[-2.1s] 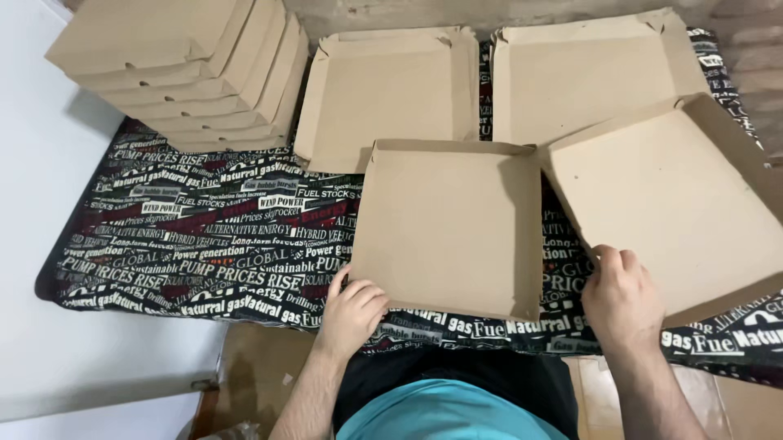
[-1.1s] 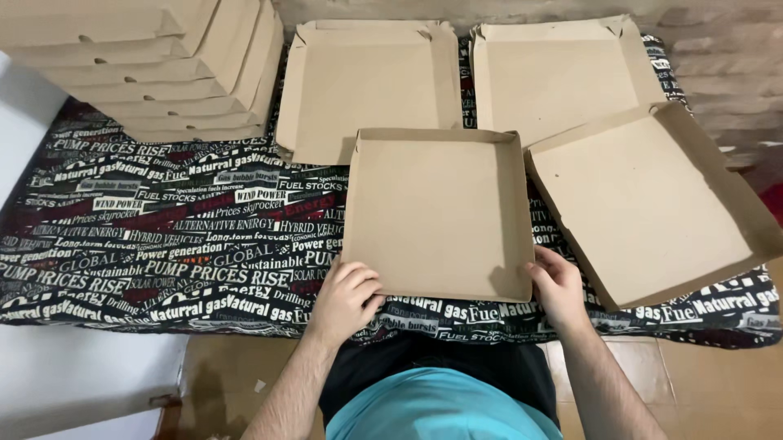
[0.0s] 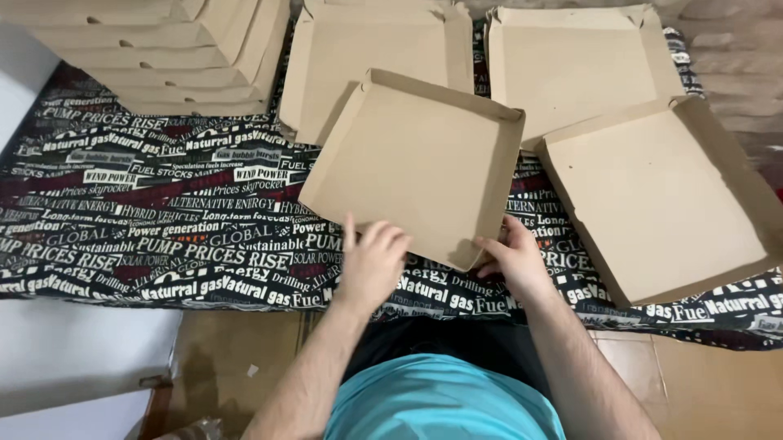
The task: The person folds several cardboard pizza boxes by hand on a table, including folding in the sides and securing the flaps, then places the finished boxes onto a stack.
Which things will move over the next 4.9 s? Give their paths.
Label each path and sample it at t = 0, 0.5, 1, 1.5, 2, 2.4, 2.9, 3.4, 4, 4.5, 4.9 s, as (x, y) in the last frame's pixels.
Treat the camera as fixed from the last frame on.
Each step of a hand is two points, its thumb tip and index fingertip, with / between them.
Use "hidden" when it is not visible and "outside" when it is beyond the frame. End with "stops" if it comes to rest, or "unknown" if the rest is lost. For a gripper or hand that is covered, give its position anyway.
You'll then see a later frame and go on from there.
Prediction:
cardboard pizza box base: (416, 167) (422, 188) (441, 151) (430, 149) (406, 165) (422, 148) (416, 138) (414, 138) (411, 142) (432, 146) (425, 155)
left hand: (403, 256)/(412, 238) (394, 256)/(403, 261) (321, 192)/(314, 171) (390, 218)/(384, 198) (413, 261)/(409, 256) (403, 251)/(393, 238) (383, 241)/(380, 240) (377, 246)/(372, 244) (286, 207)/(284, 191) (413, 267)/(409, 238) (391, 260)/(387, 250)
right hand: (477, 237)/(484, 220) (549, 156)/(525, 163) (530, 231)/(549, 216) (503, 230)/(515, 232) (469, 231)/(456, 219) (439, 223)/(439, 225) (398, 235)/(405, 231) (397, 228)/(403, 223) (478, 219)/(486, 223) (424, 262)/(421, 241) (416, 243)/(427, 243)

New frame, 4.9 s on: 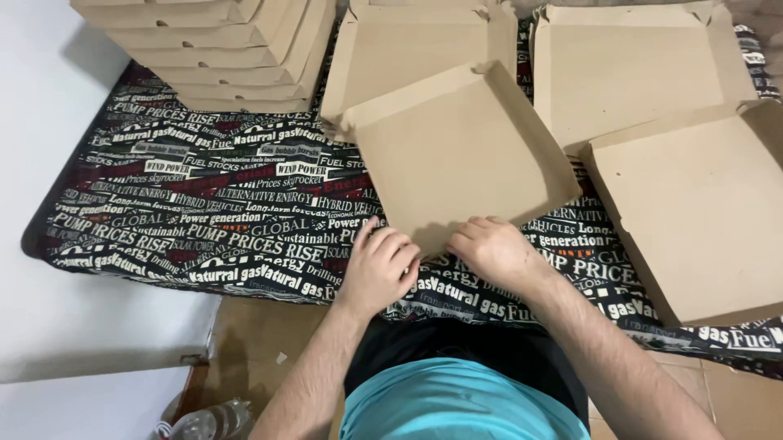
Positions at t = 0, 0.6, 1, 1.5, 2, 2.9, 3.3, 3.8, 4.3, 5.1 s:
cardboard pizza box base: (460, 156) (462, 156) (436, 152) (430, 145) (428, 159) (423, 175) (458, 131) (455, 58) (426, 42) (414, 78)
left hand: (421, 261)/(417, 250) (399, 266)/(397, 261) (336, 234)/(334, 231) (322, 208)/(327, 195) (410, 269)/(414, 262) (370, 285)/(369, 283) (376, 255)/(359, 252) (376, 254)/(363, 263) stops
right hand: (447, 245)/(458, 246) (429, 245)/(439, 243) (507, 231)/(512, 224) (492, 226)/(497, 217) (419, 257)/(429, 252) (451, 229)/(445, 218) (466, 138)/(454, 125) (445, 29)/(437, 17) (449, 99)/(419, 60) (391, 148)/(397, 124)

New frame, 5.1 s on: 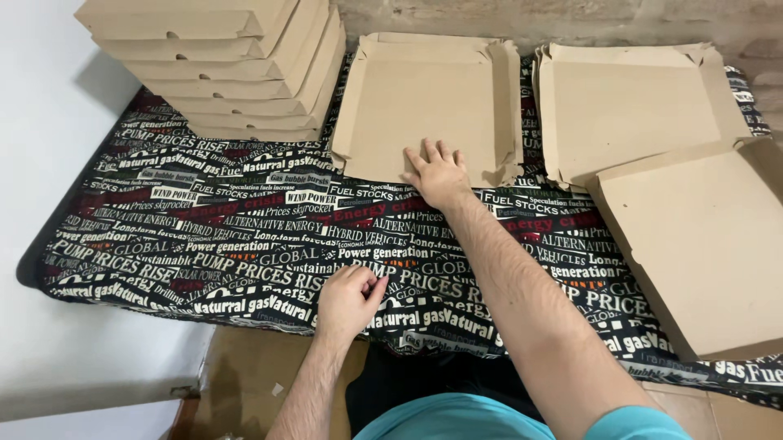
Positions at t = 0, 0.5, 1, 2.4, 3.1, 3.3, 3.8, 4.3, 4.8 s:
cardboard pizza box base: (428, 108) (444, 100) stops
cardboard pizza box lid: (714, 247) (714, 247) (742, 243) (529, 165) (531, 166) (532, 169) (533, 182) (503, 182) (546, 169)
left hand: (385, 281)/(374, 289) (385, 283)/(372, 290) (383, 280)/(369, 293) (457, 273)/(445, 224) (449, 255)/(446, 257) (445, 261)/(444, 257) (430, 252)/(432, 255) (392, 227)/(390, 205) (460, 264)/(456, 239)
right hand: (401, 173)/(406, 150) (380, 275)/(384, 245) (651, 328)/(682, 303) (494, 253)/(496, 241) (466, 249)/(473, 249) (464, 253)/(470, 250) (496, 271)/(497, 250) (608, 280)/(579, 266) (485, 248)/(489, 240)

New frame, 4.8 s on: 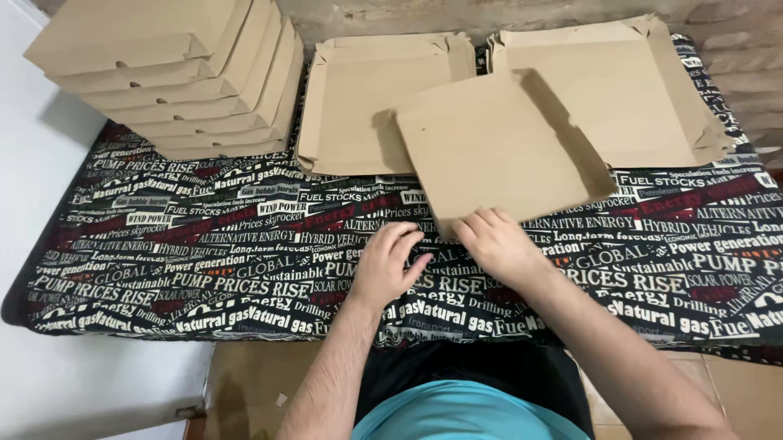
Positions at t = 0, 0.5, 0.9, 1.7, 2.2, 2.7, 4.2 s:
cardboard pizza box lid: (502, 153) (496, 163) (496, 165) (499, 165) (471, 177) (473, 162) (468, 156)
left hand: (432, 254)/(425, 231) (417, 246)/(420, 241) (416, 253)/(412, 252) (421, 248)/(418, 247) (375, 234)/(379, 232) (411, 236)/(402, 214) (382, 239)/(388, 242)
right hand: (455, 237)/(458, 228) (436, 237)/(430, 229) (435, 239)/(430, 234) (440, 242)/(437, 225) (626, 238)/(554, 217) (497, 246)/(500, 233) (462, 251)/(460, 228)

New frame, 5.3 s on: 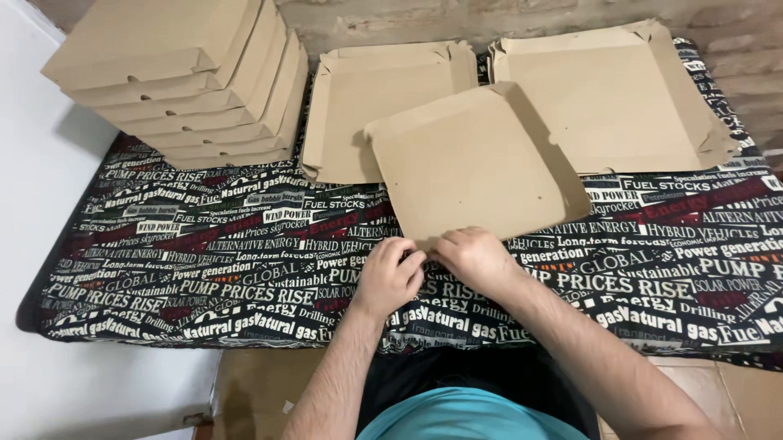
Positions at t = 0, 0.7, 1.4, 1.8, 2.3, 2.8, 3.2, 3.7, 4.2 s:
cardboard pizza box lid: (475, 166) (480, 169) (474, 169) (587, 110) (590, 102) (595, 100) (580, 100) stops
cardboard pizza box lid: (153, 34) (153, 34) (153, 34) (153, 34) (153, 34) (153, 34) (153, 34) (126, 41) (122, 8)
left hand: (419, 262)/(423, 257) (417, 261)/(414, 253) (396, 245)/(392, 242) (402, 249)/(396, 234) (403, 249)/(396, 239) (416, 251)/(410, 247) (410, 244)/(405, 236) (241, 83)/(237, 63) (212, 68)/(202, 50)
right hand: (432, 256)/(434, 248) (431, 253)/(438, 252) (463, 241)/(453, 223) (569, 111)/(571, 105) (546, 179)/(545, 157) (512, 182)/(528, 134) (492, 196)/(499, 168) (485, 229)/(490, 201) (491, 240)/(491, 228)

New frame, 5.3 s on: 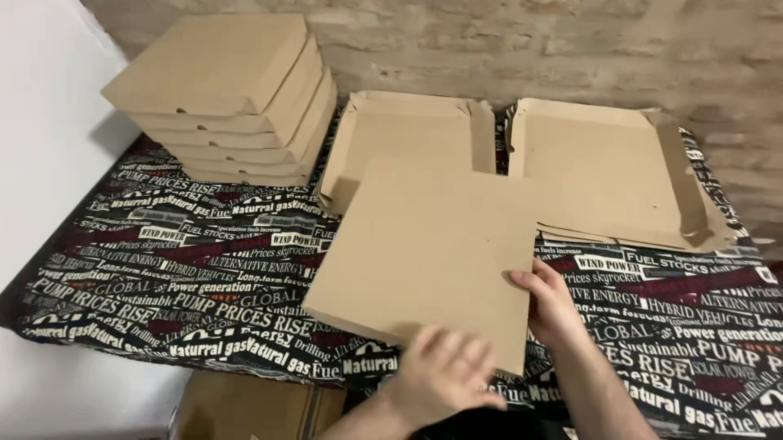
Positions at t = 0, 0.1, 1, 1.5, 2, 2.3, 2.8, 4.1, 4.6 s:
cardboard pizza box lid: (431, 259) (452, 281) (452, 275) (451, 267) (465, 261) (577, 236) (695, 241) (665, 271) (665, 271)
cardboard pizza box base: hidden hidden hidden hidden hidden (380, 283) (448, 276) (429, 214) (425, 205)
left hand: (509, 404)/(487, 346) (432, 330)/(399, 288) (363, 278)/(349, 263) (358, 280)/(342, 258) (356, 278)/(344, 255) (377, 287)/(357, 251) (433, 373)/(413, 337) (402, 304)/(404, 298) (403, 307)/(402, 306)
right hand: (512, 276)/(507, 263) (528, 287)/(517, 273) (545, 278)/(553, 263) (543, 278)/(553, 262) (551, 274)/(560, 252) (677, 302)/(726, 266) (660, 293)/(663, 307) (424, 288)/(430, 285) (416, 291)/(426, 291)

